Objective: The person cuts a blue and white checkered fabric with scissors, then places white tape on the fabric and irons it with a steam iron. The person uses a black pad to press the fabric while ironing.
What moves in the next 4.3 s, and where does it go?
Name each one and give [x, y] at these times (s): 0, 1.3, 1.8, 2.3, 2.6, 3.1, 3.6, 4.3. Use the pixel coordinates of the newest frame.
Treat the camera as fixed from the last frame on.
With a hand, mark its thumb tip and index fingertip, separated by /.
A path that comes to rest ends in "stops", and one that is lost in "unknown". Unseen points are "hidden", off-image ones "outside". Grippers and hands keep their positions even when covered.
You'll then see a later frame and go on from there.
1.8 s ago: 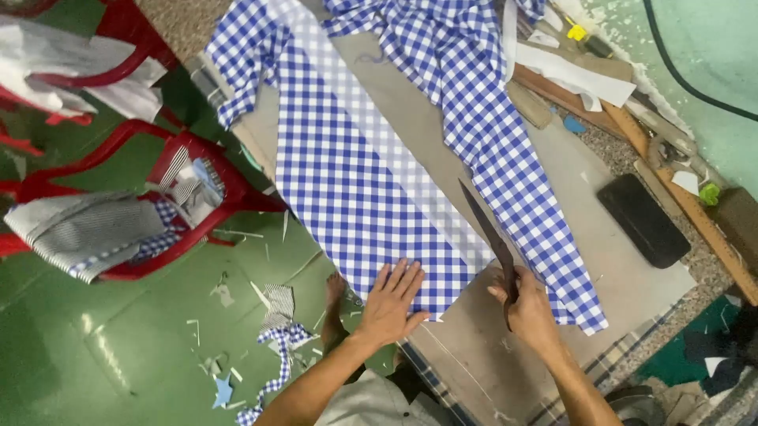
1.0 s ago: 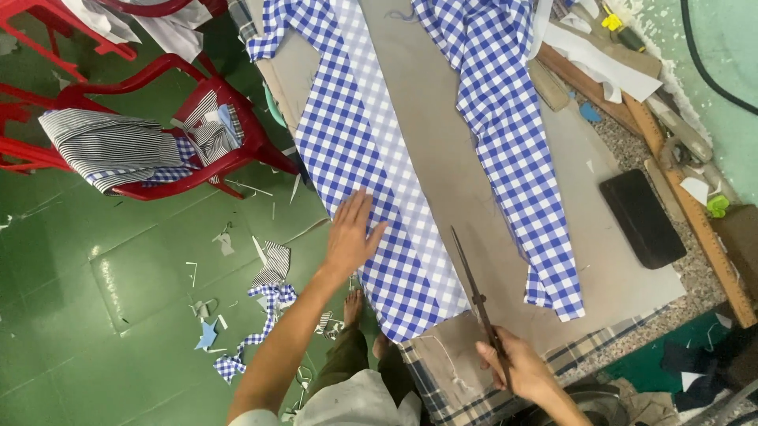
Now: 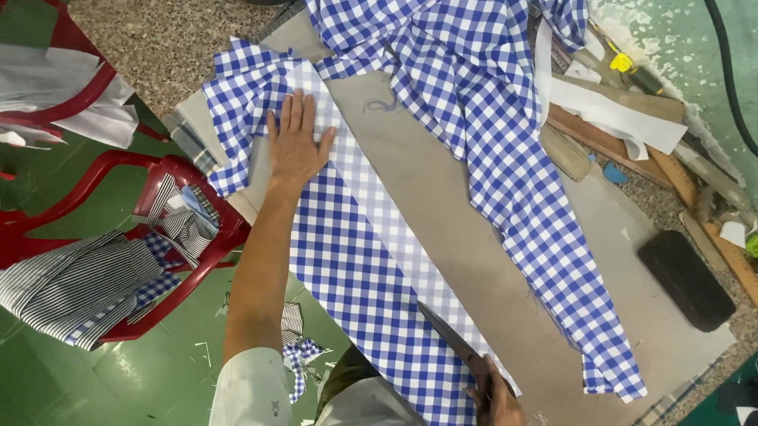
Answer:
large dark metal scissors: [473, 359] outside outside outside outside outside [504, 425] [484, 396]
large blue and white checkered fabric: [343, 254] [357, 259] [365, 266] stops
checkered strip with white backing: [391, 225] [420, 261] [431, 275] stops
left hand: [332, 126]/[308, 94] outside/[513, 422] outside/[459, 413] outside/[459, 412] outside/[460, 414] [462, 396]/[429, 353] stops
right hand: [468, 389]/[493, 360] outside outside outside outside outside outside outside

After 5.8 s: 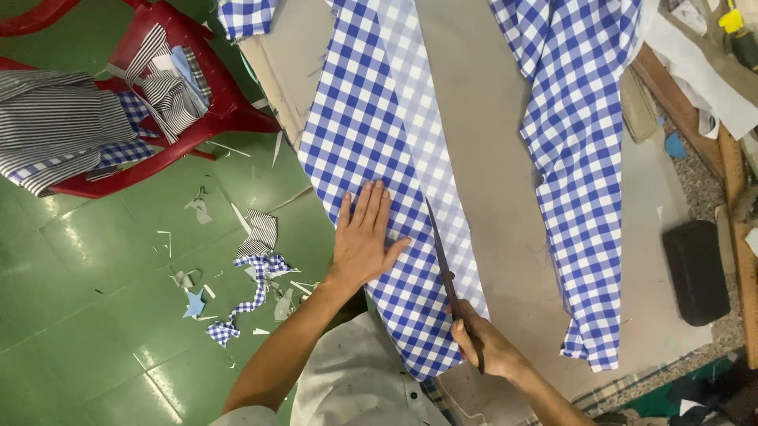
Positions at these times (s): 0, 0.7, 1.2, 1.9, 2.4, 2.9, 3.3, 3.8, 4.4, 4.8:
large dark metal scissors: [447, 277] [438, 243] [437, 228] [426, 191] [415, 158] [406, 119] [416, 141] [468, 209] [467, 320] [468, 302]
large blue and white checkered fabric: [361, 172] [361, 172] [361, 172] [361, 172] [361, 172] [361, 172] [361, 172] [372, 192] [380, 228] [377, 234]
checkered strip with white backing: [431, 154] [431, 154] [431, 154] [431, 154] [431, 154] [431, 154] [431, 154] [423, 149] [431, 198] [432, 209]
left hand: [410, 238]/[388, 190] [404, 199]/[380, 148] [403, 198]/[378, 148] [401, 201]/[378, 153] [398, 197]/[378, 153] [388, 126]/[365, 78] [383, 122]/[363, 75] [398, 172]/[381, 127] [414, 319]/[399, 273] [397, 162]/[392, 127]
right hand: [452, 323]/[442, 315] [445, 282]/[432, 279] [442, 268]/[431, 264] [429, 228]/[421, 234] [414, 192]/[412, 212] [408, 147]/[402, 167] [421, 171]/[411, 184] [452, 242]/[473, 221] [460, 357]/[480, 322] [457, 354]/[472, 323]

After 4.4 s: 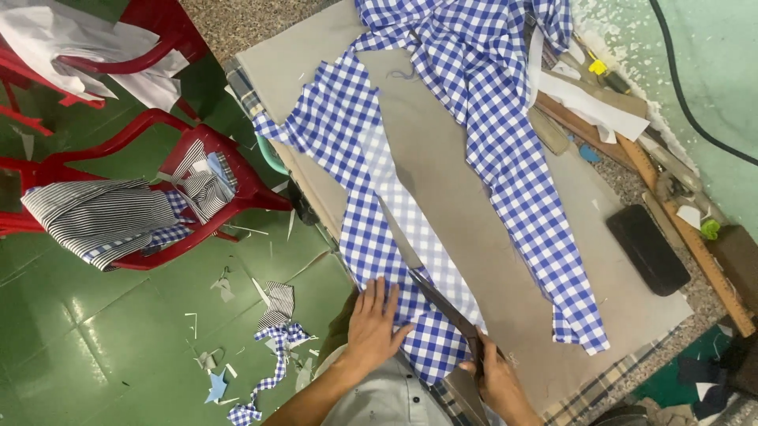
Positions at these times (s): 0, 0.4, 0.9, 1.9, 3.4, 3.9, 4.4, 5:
large dark metal scissors: [465, 327] [459, 303] [430, 288] [405, 235] [382, 183] [375, 183] [385, 223] [327, 169]
large blue and white checkered fabric: [381, 266] [374, 259] [373, 240] stops
checkered strip with white backing: [418, 231] [415, 232] [412, 215] [402, 193] stops
left hand: [413, 319]/[395, 281] [377, 190]/[370, 168] [367, 134]/[367, 110] [353, 145]/[352, 119] [349, 140]/[339, 113] [348, 143]/[335, 111] [343, 136]/[335, 109] [329, 103]/[343, 82]
right hand: [465, 360]/[479, 329] [456, 347]/[467, 323] [429, 321]/[437, 331] [405, 250]/[411, 264] [380, 198]/[385, 219] [370, 199]/[377, 216] [385, 250]/[386, 267] [306, 186]/[298, 199]

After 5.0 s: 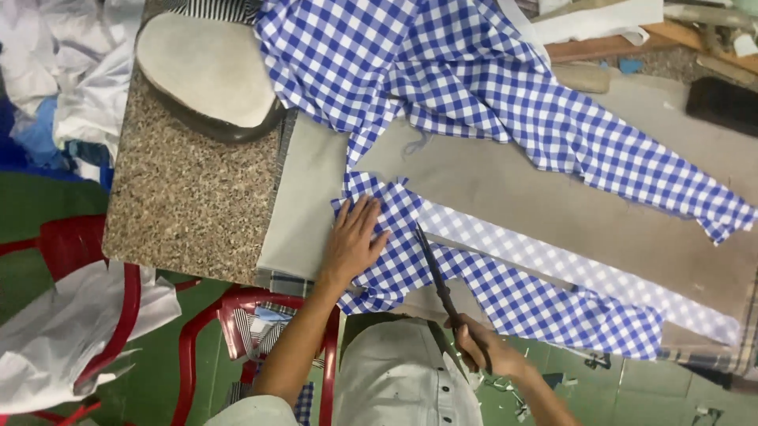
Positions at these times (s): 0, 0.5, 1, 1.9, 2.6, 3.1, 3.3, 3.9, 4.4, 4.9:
large dark metal scissors: [441, 288] [405, 272] [412, 265] outside [705, 265] [682, 292] [700, 292] [727, 247] [739, 255] [739, 255]
checkered strip with white backing: [574, 267] [574, 267] [574, 267] [583, 272] [572, 265] [558, 271] [552, 271] [535, 273] [550, 286] [554, 261]
left hand: [391, 234]/[380, 203] [382, 232]/[375, 204] [380, 231]/[374, 204] [540, 274]/[540, 236] [448, 234]/[447, 238] [430, 235]/[435, 231] [421, 233]/[431, 227] [425, 240]/[436, 225] [588, 311]/[596, 294] [573, 305]/[571, 291]
right hand: [456, 329]/[442, 332] [395, 309]/[390, 327] [396, 294]/[384, 308] [679, 332]/[637, 340] [635, 278]/[641, 274] [616, 311]/[630, 303] [630, 307]/[645, 300] [665, 266]/[692, 252] [544, 315]/[566, 251] [598, 295]/[588, 270]

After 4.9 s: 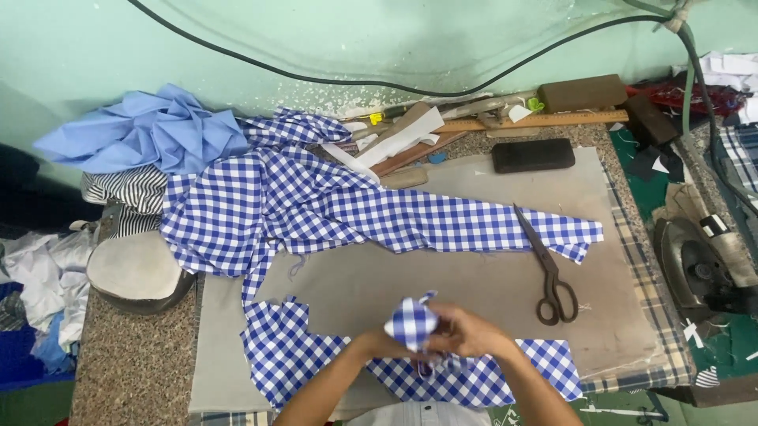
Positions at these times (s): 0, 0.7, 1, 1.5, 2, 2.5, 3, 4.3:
large dark metal scissors: [547, 267] [546, 260] [541, 235] [513, 186] stops
large blue and white checkered fabric: [415, 376] [415, 376] [415, 376] [415, 376] [434, 374] [426, 370] [405, 352] [401, 338]
checkered strip with white backing: [413, 324] [319, 128] stops
left hand: [433, 360]/[442, 347] [379, 294]/[367, 269] [364, 334]/[348, 312] [396, 364]/[379, 341] [386, 372]/[374, 350] [340, 360]/[319, 334] [263, 310]/[236, 297] [346, 330]/[342, 307]
right hand: [423, 345]/[410, 326] [541, 281]/[562, 272] [549, 250]/[557, 248] [521, 187]/[514, 176] [430, 216]/[430, 208] [536, 348]/[554, 317] [533, 319]/[539, 309] [503, 328]/[506, 306]

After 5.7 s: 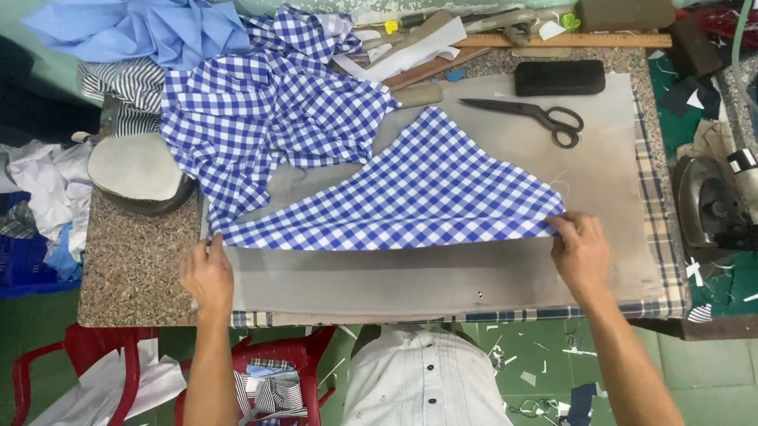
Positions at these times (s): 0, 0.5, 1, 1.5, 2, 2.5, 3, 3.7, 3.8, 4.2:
large blue and white checkered fabric: [420, 195] [419, 222] stops
white tape strip: [420, 57] [420, 57] [420, 57] [420, 57] [411, 52] [465, 162] [418, 249] [403, 270] [397, 269] [397, 269]
left hand: [215, 242]/[221, 237] [247, 283]/[248, 266] [359, 268]/[345, 245] [350, 225]/[332, 201] [377, 184]/[363, 161] [400, 227]/[404, 224] [387, 211]/[395, 215] [340, 272]/[353, 261] [334, 283]/[345, 263] [388, 375]/[388, 366]
right hand: [562, 230]/[551, 221] [554, 277]/[544, 257] [478, 261]/[478, 246] [454, 153]/[453, 144] [401, 52]/[400, 64] [480, 170]/[472, 168] [469, 301]/[462, 291] [512, 263]/[495, 257] [513, 274]/[498, 260] [465, 268]/[475, 250]

